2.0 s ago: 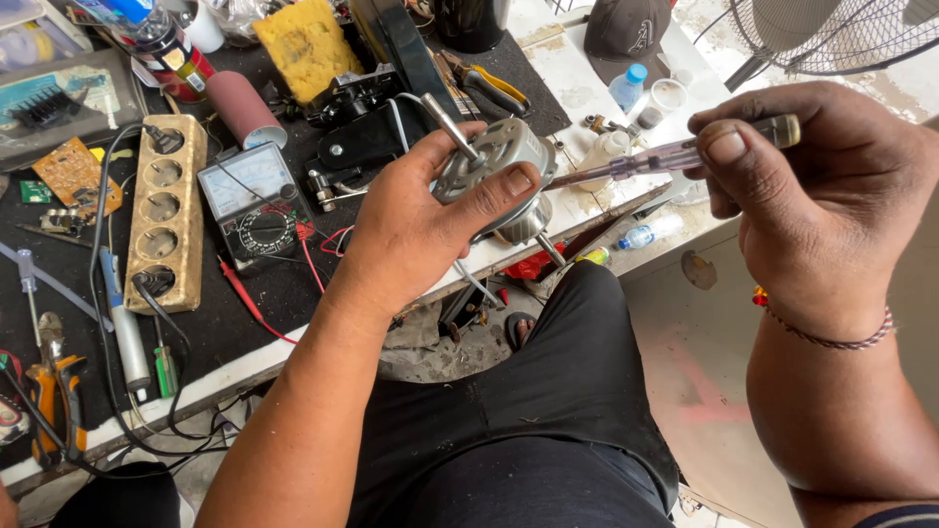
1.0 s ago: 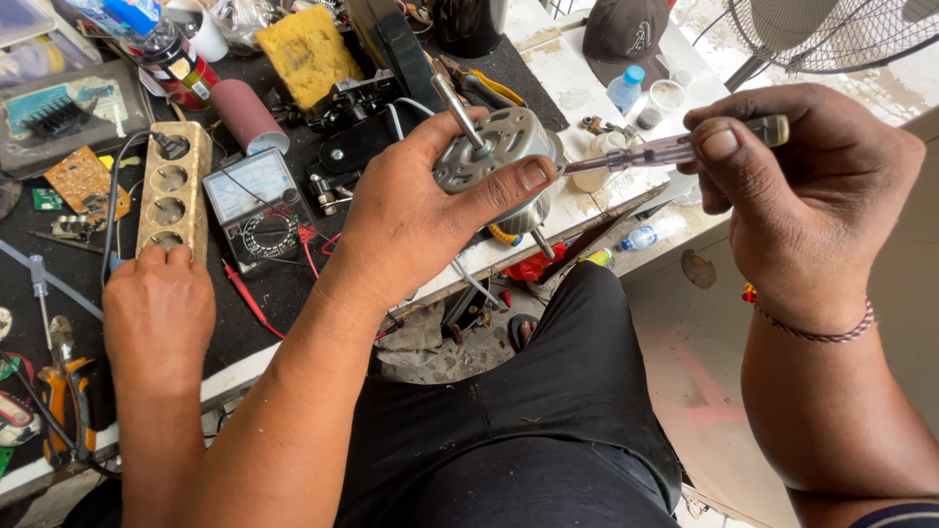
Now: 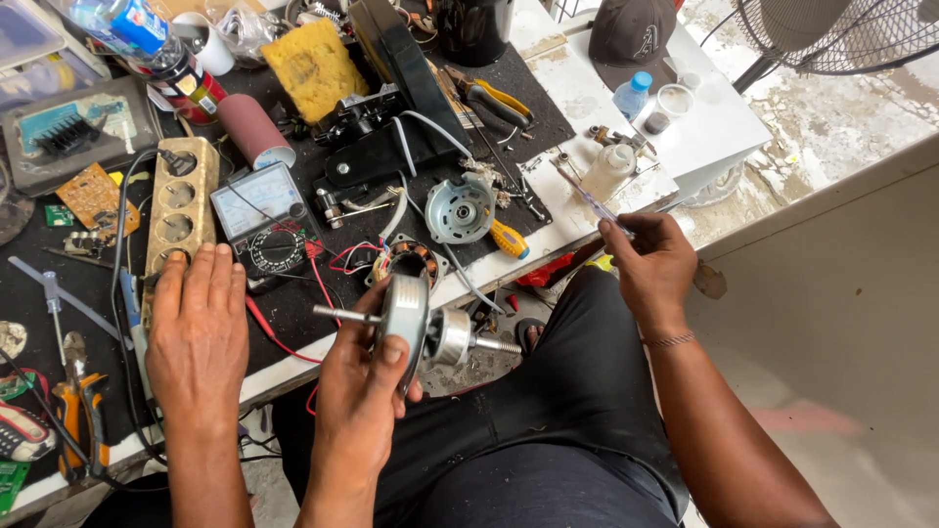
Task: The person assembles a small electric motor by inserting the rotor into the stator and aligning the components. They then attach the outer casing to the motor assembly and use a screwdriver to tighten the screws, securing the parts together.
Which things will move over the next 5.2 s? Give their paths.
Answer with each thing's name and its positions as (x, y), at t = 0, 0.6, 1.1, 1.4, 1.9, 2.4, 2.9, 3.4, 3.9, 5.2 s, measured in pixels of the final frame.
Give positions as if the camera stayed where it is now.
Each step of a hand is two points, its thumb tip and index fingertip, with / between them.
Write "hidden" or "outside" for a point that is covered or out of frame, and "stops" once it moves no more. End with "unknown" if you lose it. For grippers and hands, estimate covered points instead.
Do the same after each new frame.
clear purple tester screwdriver: (599, 207) (567, 196) stops
silver motor end cover with side pin: (406, 326) (407, 358) (423, 362) (446, 377) (460, 418) (465, 429) (460, 418) (467, 423) (465, 418) (458, 413)
metal rotor with shaft: (452, 337) (456, 370) (465, 368) (478, 384) (470, 428) (470, 441) (467, 424) (473, 425) (469, 430) (468, 414)
left hand: (397, 341)/(388, 286) (380, 368)/(419, 328) (382, 358)/(446, 337) (405, 369)/(474, 367) (429, 402)/(476, 419) (421, 403)/(489, 420) (412, 395)/(492, 430) (425, 392)/(491, 411) (421, 390)/(486, 411) (405, 393)/(494, 406)
right hand: (605, 222)/(621, 224) (569, 210)/(583, 211) (551, 396)/(521, 293) (473, 422)/(477, 350) (492, 432)/(455, 408) (478, 458)/(450, 436) (464, 459)/(460, 386) (472, 459)/(460, 394) (471, 460)/(445, 410) (482, 469)/(475, 339)

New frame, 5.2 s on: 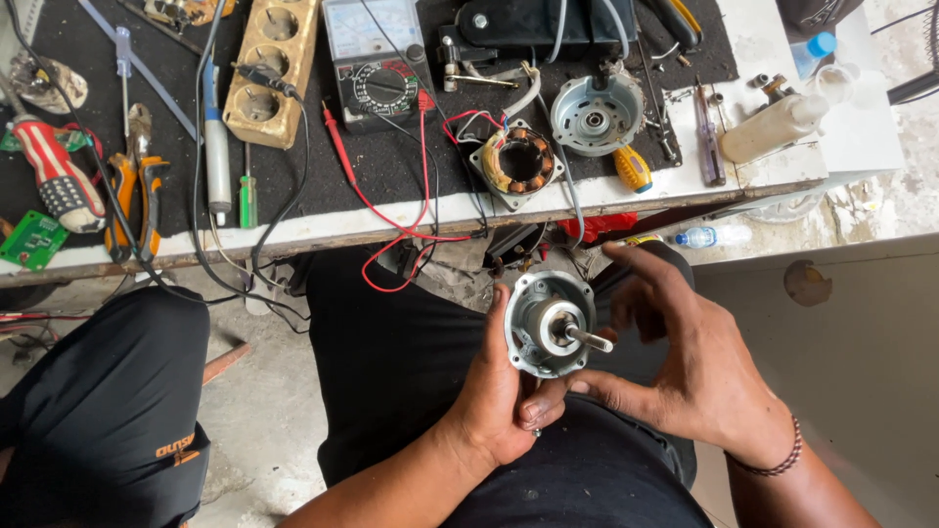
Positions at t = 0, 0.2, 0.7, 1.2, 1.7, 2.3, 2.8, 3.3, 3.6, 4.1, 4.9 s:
silver motor end cover with side pin: (549, 323) (555, 325) (558, 327) (549, 317) (549, 318) (528, 316) (446, 297) (422, 289) (420, 281) (438, 265) (457, 210)
metal rotor with shaft: (559, 327) (566, 329) (575, 333) (559, 320) (561, 324) (539, 318) (457, 296) (437, 292) (436, 283) (453, 261) (474, 202)
stator with copper coils: (516, 163) (516, 163) (516, 163) (516, 163) (516, 163) (516, 163) (516, 163) (517, 163) (516, 158) (531, 127) (582, 89)
left hand: (496, 284)/(588, 328) (504, 286)/(593, 329) (515, 287)/(594, 327) (499, 283)/(587, 319) (496, 286)/(590, 315) (476, 285)/(571, 313) (386, 273)/(485, 278) (363, 265)/(459, 258) (373, 260)/(454, 264) (385, 240)/(487, 266) (410, 189)/(485, 203)
right hand: (573, 384)/(608, 248) (579, 371)/(590, 275) (601, 386)/(570, 295) (590, 370)/(577, 272) (547, 379)/(576, 279) (602, 289)/(613, 225) (541, 222)/(545, 135) (492, 207)/(523, 106) (497, 199)/(521, 106) (516, 156)/(541, 86) (609, 60)/(598, 61)

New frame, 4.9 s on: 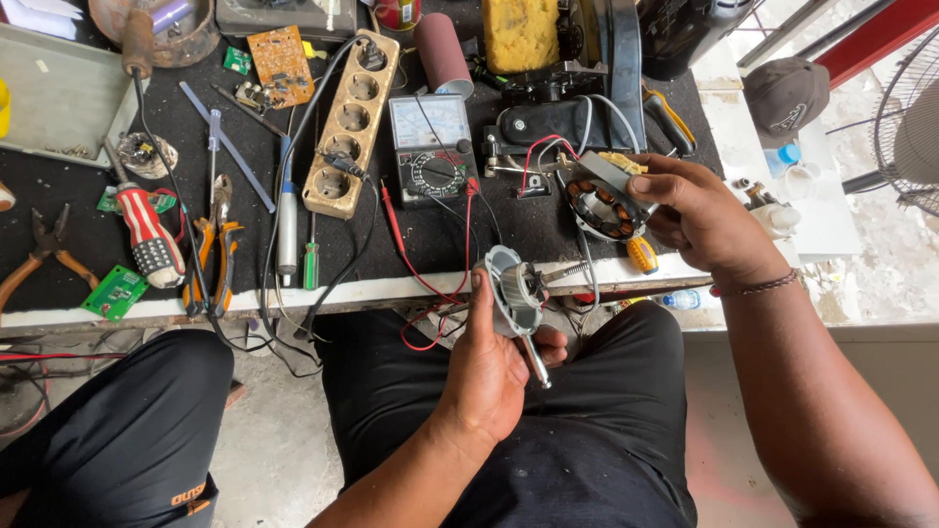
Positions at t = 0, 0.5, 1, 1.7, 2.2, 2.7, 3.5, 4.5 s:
silver motor end cover with side pin: (511, 292) (528, 265) (548, 248) (555, 237) (567, 237) (563, 226) (576, 217) (556, 236)
metal rotor with shaft: (525, 286) (543, 256) (563, 237) hidden hidden hidden (618, 214) (598, 237)
stator with copper coils: (609, 195) (601, 199) (599, 203) (596, 213) (602, 209) (605, 212) (600, 218) (589, 235)
left hand: (476, 274)/(531, 285) (495, 245)/(551, 258) (511, 222)/(574, 237) (532, 214)/(587, 228) (536, 216)/(598, 227) (539, 216)/(591, 220) (549, 176)/(606, 189) (546, 208)/(575, 200)
right hand: (637, 183)/(624, 178) (612, 212)/(614, 159) (596, 227)/(631, 157) (581, 239)/(639, 156) (593, 233)/(650, 156) (596, 236)/(650, 166) (578, 245)/(641, 166) (596, 277)/(636, 194)

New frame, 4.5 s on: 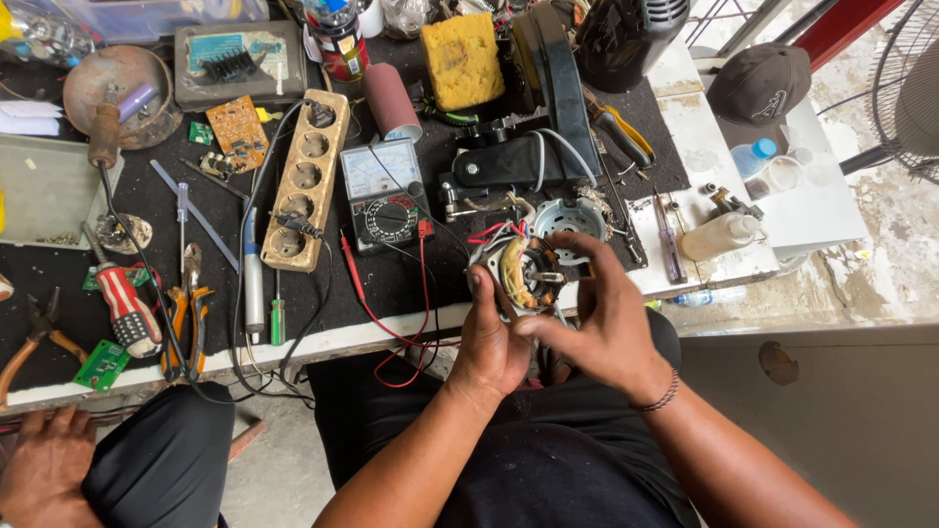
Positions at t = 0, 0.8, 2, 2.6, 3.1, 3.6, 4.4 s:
silver motor end cover with side pin: (496, 279) (503, 286) (500, 307) (507, 310) (515, 312) (517, 316) (516, 327)
metal rotor with shaft: (537, 276) (545, 281) (522, 291) (535, 297) (543, 301) (547, 305) (539, 314)
stator with copper coils: (527, 276) (536, 282) (519, 294) (531, 299) (539, 304) (539, 307) (535, 316)
left hand: (476, 256)/(517, 238) (484, 273)/(525, 251) (458, 261)/(549, 282) (455, 276)/(557, 292) (473, 283)/(557, 302) (470, 290)/(554, 305) (480, 316)/(521, 301)
right hand: (516, 329)/(560, 235) (469, 185)/(453, 173) (521, 370)/(529, 242) (527, 357)/(541, 256) (536, 361)/(547, 265) (539, 360)/(551, 265) (538, 380)/(539, 278)

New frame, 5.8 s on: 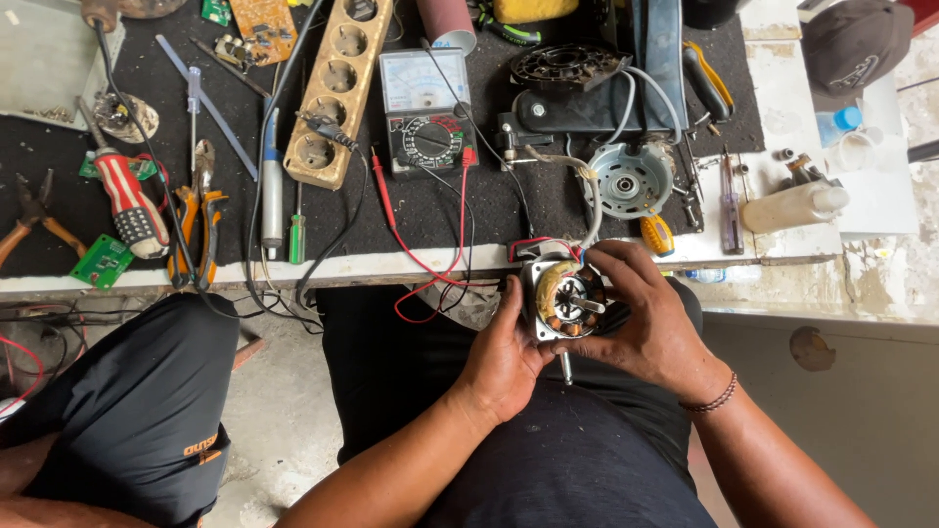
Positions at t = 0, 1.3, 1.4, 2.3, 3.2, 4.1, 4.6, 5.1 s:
left hand: (514, 272)/(551, 277) (518, 287)/(541, 269) (505, 285)/(545, 271) (510, 280)/(550, 274) (527, 295)/(539, 273) (538, 297)/(538, 273) stops
right hand: (556, 349)/(582, 252) (552, 342)/(574, 259) (550, 341)/(570, 260) (550, 344)/(567, 256) (576, 348)/(592, 259) stops

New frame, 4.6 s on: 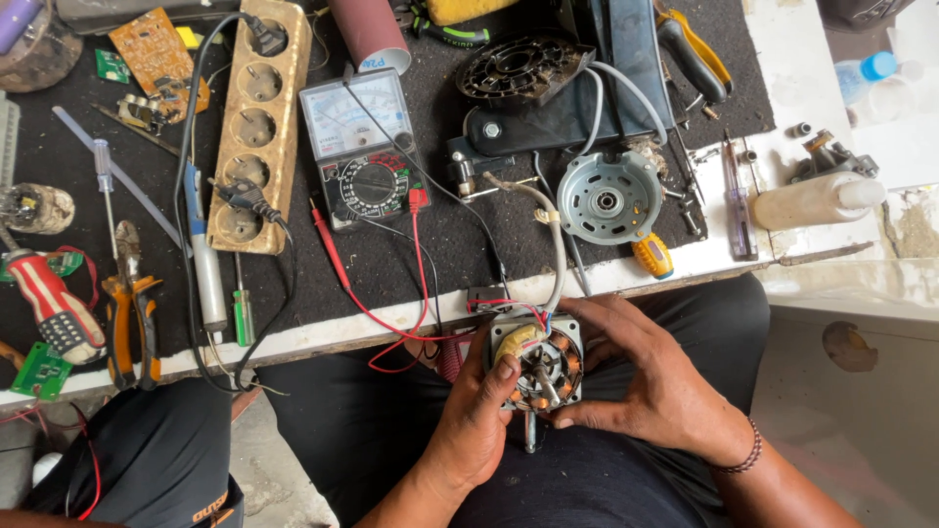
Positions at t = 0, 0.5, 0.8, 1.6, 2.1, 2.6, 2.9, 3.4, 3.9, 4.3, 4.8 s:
left hand: (512, 360)/(520, 317) (515, 365)/(520, 317) (513, 363)/(516, 317) (494, 343)/(529, 323) (496, 342)/(524, 338) (486, 334)/(532, 316) (493, 346)/(536, 322) (478, 333)/(546, 327) (503, 346)/(529, 315) (474, 333)/(524, 319) (481, 334)/(519, 315)
right hand: (560, 427)/(560, 304) (557, 421)/(565, 315) (557, 422)/(565, 316) (569, 350)/(559, 312) (570, 352)/(562, 312) (577, 417)/(572, 298) (591, 425)/(579, 312) (587, 428)/(581, 315) (546, 432)/(558, 313) (550, 428)/(552, 315) (546, 416)/(554, 317)

